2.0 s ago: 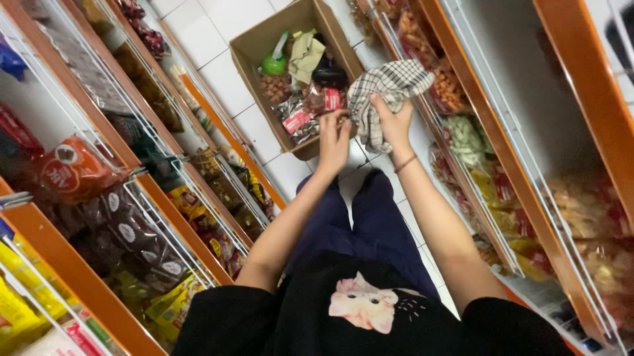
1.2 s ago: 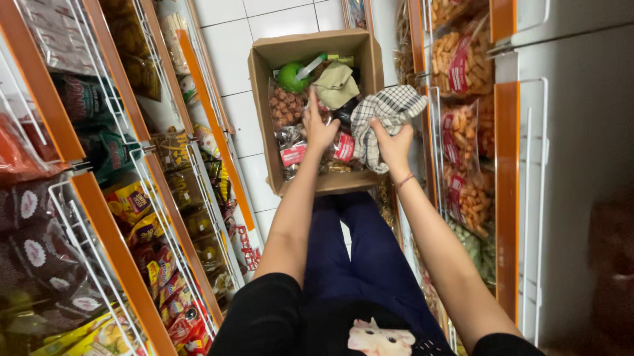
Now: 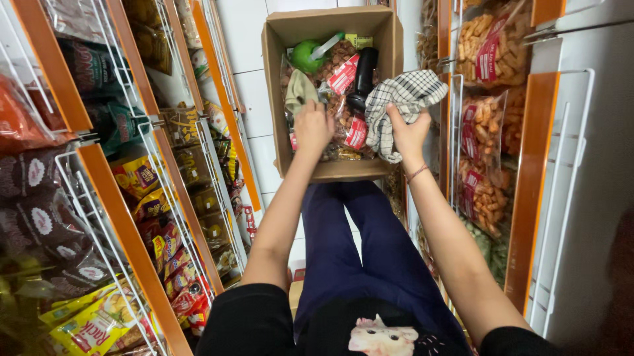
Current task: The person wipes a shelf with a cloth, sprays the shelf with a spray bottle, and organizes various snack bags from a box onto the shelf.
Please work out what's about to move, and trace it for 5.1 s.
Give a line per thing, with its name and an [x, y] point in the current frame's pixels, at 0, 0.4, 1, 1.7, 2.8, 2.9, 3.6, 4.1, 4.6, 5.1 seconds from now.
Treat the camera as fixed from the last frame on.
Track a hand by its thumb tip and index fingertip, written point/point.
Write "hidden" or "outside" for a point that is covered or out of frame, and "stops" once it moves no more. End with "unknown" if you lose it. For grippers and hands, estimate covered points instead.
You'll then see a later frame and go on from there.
open cardboard box with tape scrap: [332, 94] [332, 94] [332, 94] [336, 101] [333, 103] [335, 105] [318, 114] [314, 118] [315, 141] [317, 213]
checkered cloth: [400, 107] [408, 102] [408, 111] [372, 135] [344, 136] [348, 134] [330, 146] [329, 152] [327, 173] [317, 243]
pale green cloth: [300, 92] [300, 89] hidden hidden [296, 108] [298, 107] [274, 105] [276, 114] [281, 130] [291, 195]
green spray bottle: [309, 54] [309, 54] [309, 54] hidden hidden hidden [320, 50] [288, 65] [324, 76] [337, 160]
bag of brown ring snacks: [347, 127] [352, 120] [322, 99] [333, 87] [376, 82] [367, 81] [337, 84] [334, 97] [340, 122] [340, 202]
left hand: [328, 119]/[319, 110] [350, 112]/[336, 110] [313, 95]/[300, 78] [318, 69]/[325, 52] [338, 63]/[375, 57] [338, 48]/[376, 40] [320, 33]/[317, 26] [328, 48]/[317, 32] [334, 72]/[324, 58] [347, 159]/[340, 147]
right hand: [390, 106]/[400, 99] [399, 101]/[409, 94] [398, 107]/[407, 102] [363, 138]/[378, 123] [341, 144]/[370, 129] [346, 144]/[378, 131] [340, 172]/[335, 185] [335, 176]/[327, 188] [329, 202]/[315, 208] [307, 269]/[293, 273]

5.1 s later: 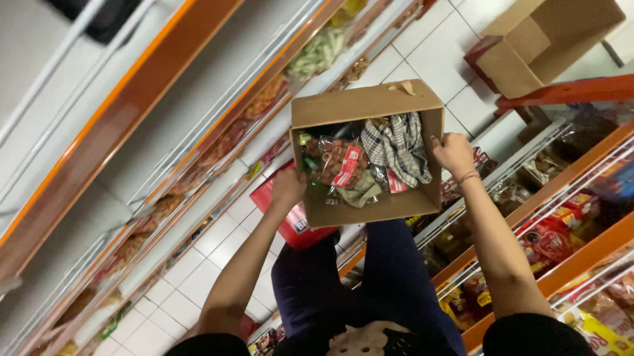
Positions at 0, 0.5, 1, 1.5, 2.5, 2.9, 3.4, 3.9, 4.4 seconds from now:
open cardboard box with tape scrap: [368, 154] [425, 120] [446, 106] [441, 99] [434, 80] stops
checkered cloth: [396, 147] [454, 122] [467, 113] [461, 106] [450, 94] stops
pale green cloth: [360, 190] [410, 145] [426, 122] [423, 114] [421, 100] stops
green spray bottle: [311, 162] [380, 118] [408, 86] [406, 81] stops
bag of brown ring snacks: [342, 163] [398, 120] [419, 102] [417, 94] [420, 70] stops
red Bintang plastic crate: [292, 211] [292, 211] [292, 211] [292, 211] [292, 211] [292, 211] [305, 173] [312, 170] [317, 160]
left hand: [302, 173]/[298, 180] [365, 112]/[355, 114] [394, 89]/[385, 91] [394, 83]/[388, 82] [413, 91]/[416, 77] [341, 149]/[341, 138] [255, 161]/[233, 152] [265, 164]/[240, 150] [279, 171]/[256, 160]
right hand: [432, 137]/[443, 146] [486, 125]/[491, 139] [494, 119]/[497, 131] [484, 116]/[487, 127] [473, 107]/[474, 113] [374, 124]/[378, 125] [306, 131]/[308, 124] [295, 125]/[294, 119] [296, 109]/[294, 105]

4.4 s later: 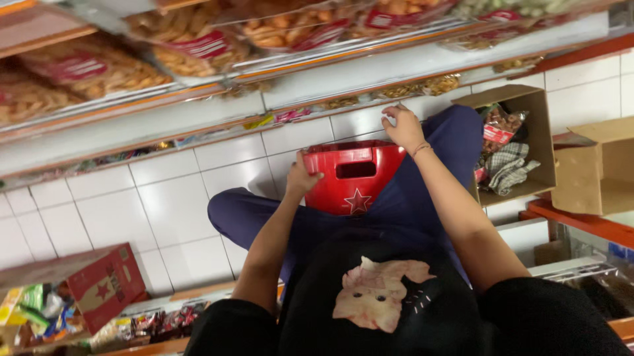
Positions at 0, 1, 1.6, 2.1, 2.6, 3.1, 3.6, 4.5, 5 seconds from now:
open cardboard box with tape scrap: [508, 143] [510, 158] [498, 174] [505, 178] [589, 187] outside [495, 180] [392, 148] [396, 156]
checkered cloth: [508, 167] [508, 167] [509, 194] [519, 194] [614, 206] outside [545, 149] [438, 110] [438, 112]
pale green cloth: [518, 174] [518, 174] [473, 180] [479, 187] [547, 204] [601, 232] [462, 239] [377, 213] [377, 212]
green spray bottle: [513, 145] [513, 145] [464, 149] [466, 153] [514, 161] [524, 167] [380, 207] [321, 194] [322, 189]
bag of brown ring snacks: [500, 127] [500, 127] [492, 152] [496, 156] [561, 158] [602, 151] [420, 159] [338, 142] [342, 138]
red Bintang plastic crate: [354, 178] [436, 245] [436, 245] [436, 245] [436, 245] [436, 245] hidden hidden hidden
left hand: [324, 175]/[304, 150] [474, 117]/[477, 99] [469, 123]/[466, 118] [468, 138]/[462, 132] [535, 134]/[517, 131] [558, 138]/[521, 140] [355, 183]/[331, 209] [271, 167]/[266, 189] [282, 169]/[277, 185]
right hand: [383, 119]/[382, 113] [537, 202]/[558, 205] [534, 216]/[520, 229] [549, 219]/[538, 232] outside outside [624, 160]/outside [511, 100]/[547, 115] [506, 111]/[529, 130]

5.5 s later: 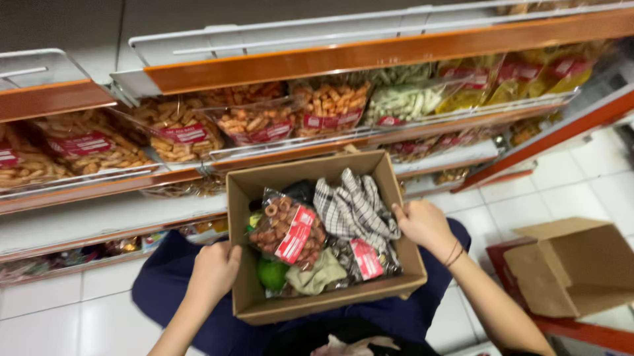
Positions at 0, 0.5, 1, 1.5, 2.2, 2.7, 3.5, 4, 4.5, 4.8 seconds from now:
open cardboard box with tape scrap: [322, 236] [326, 228] [323, 223] stops
checkered cloth: [354, 208] [351, 210] [341, 207] [337, 217] [348, 188] stops
green spray bottle: [271, 272] [276, 270] [273, 273] [273, 273] [273, 271] [274, 218] [268, 204] [286, 181] [346, 176] [384, 171]
bag of brown ring snacks: [288, 229] [293, 229] [290, 231] [301, 238] [309, 240] [319, 224] [298, 202] stops
left hand: [239, 245]/[235, 254] [244, 248]/[235, 261] [240, 247]/[223, 256] [296, 213]/[294, 206] [270, 252]/[272, 249] [252, 230]/[272, 213] [243, 165]/[261, 142] [288, 143]/[276, 136] [364, 141]/[347, 129] [405, 141]/[388, 129]
right hand: [394, 207]/[409, 222] [389, 206]/[406, 216] [359, 216]/[364, 210] [331, 213]/[332, 198] [319, 223]/[316, 212] [324, 254]/[289, 197] [340, 197]/[315, 150] [302, 235]/[296, 160] [333, 222]/[345, 158] [358, 219]/[378, 156]

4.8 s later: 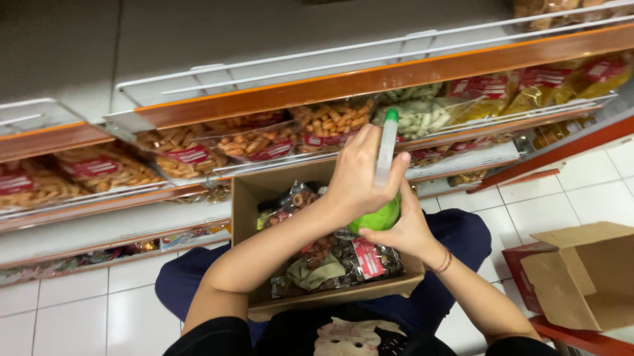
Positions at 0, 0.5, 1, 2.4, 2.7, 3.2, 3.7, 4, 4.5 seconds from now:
pale green cloth: [316, 271] [316, 271] [316, 271] [310, 277] [311, 265] [304, 230] [264, 205] [174, 141] [282, 93]
green spray bottle: [376, 198] [421, 192] [428, 197] [286, 264] [285, 263] [278, 260] stops
left hand: [407, 157]/[390, 143] [466, 152]/[446, 137] [474, 165]/[458, 137] [295, 277]/[284, 229] [274, 253]/[299, 231] [315, 259]/[317, 221] [253, 211]/[275, 166] [223, 162]/[182, 143] [306, 118]/[318, 89]
right hand: [361, 231]/[383, 166] [397, 222]/[429, 165] [399, 226]/[434, 171] [329, 283]/[321, 266] [323, 264]/[328, 257] [325, 205]/[324, 207] [327, 186]/[326, 190] [318, 178]/[308, 146] [329, 122]/[349, 65]

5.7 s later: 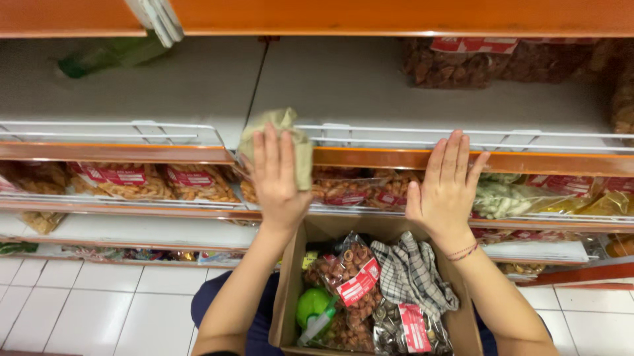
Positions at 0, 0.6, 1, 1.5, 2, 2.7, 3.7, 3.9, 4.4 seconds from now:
pale green cloth: [277, 143] [323, 157] [401, 154] [471, 161] [507, 150] [609, 167] outside outside outside
left hand: [298, 167]/[282, 132] [334, 172]/[354, 167] [403, 197]/[428, 165] [463, 200]/[501, 174] [494, 208]/[539, 164] [583, 195]/outside outside outside outside
right hand: [413, 182]/[445, 138] [427, 193]/[458, 140] [486, 196]/[534, 155] [519, 199]/[567, 161] [559, 217]/[619, 190] outside outside outside outside

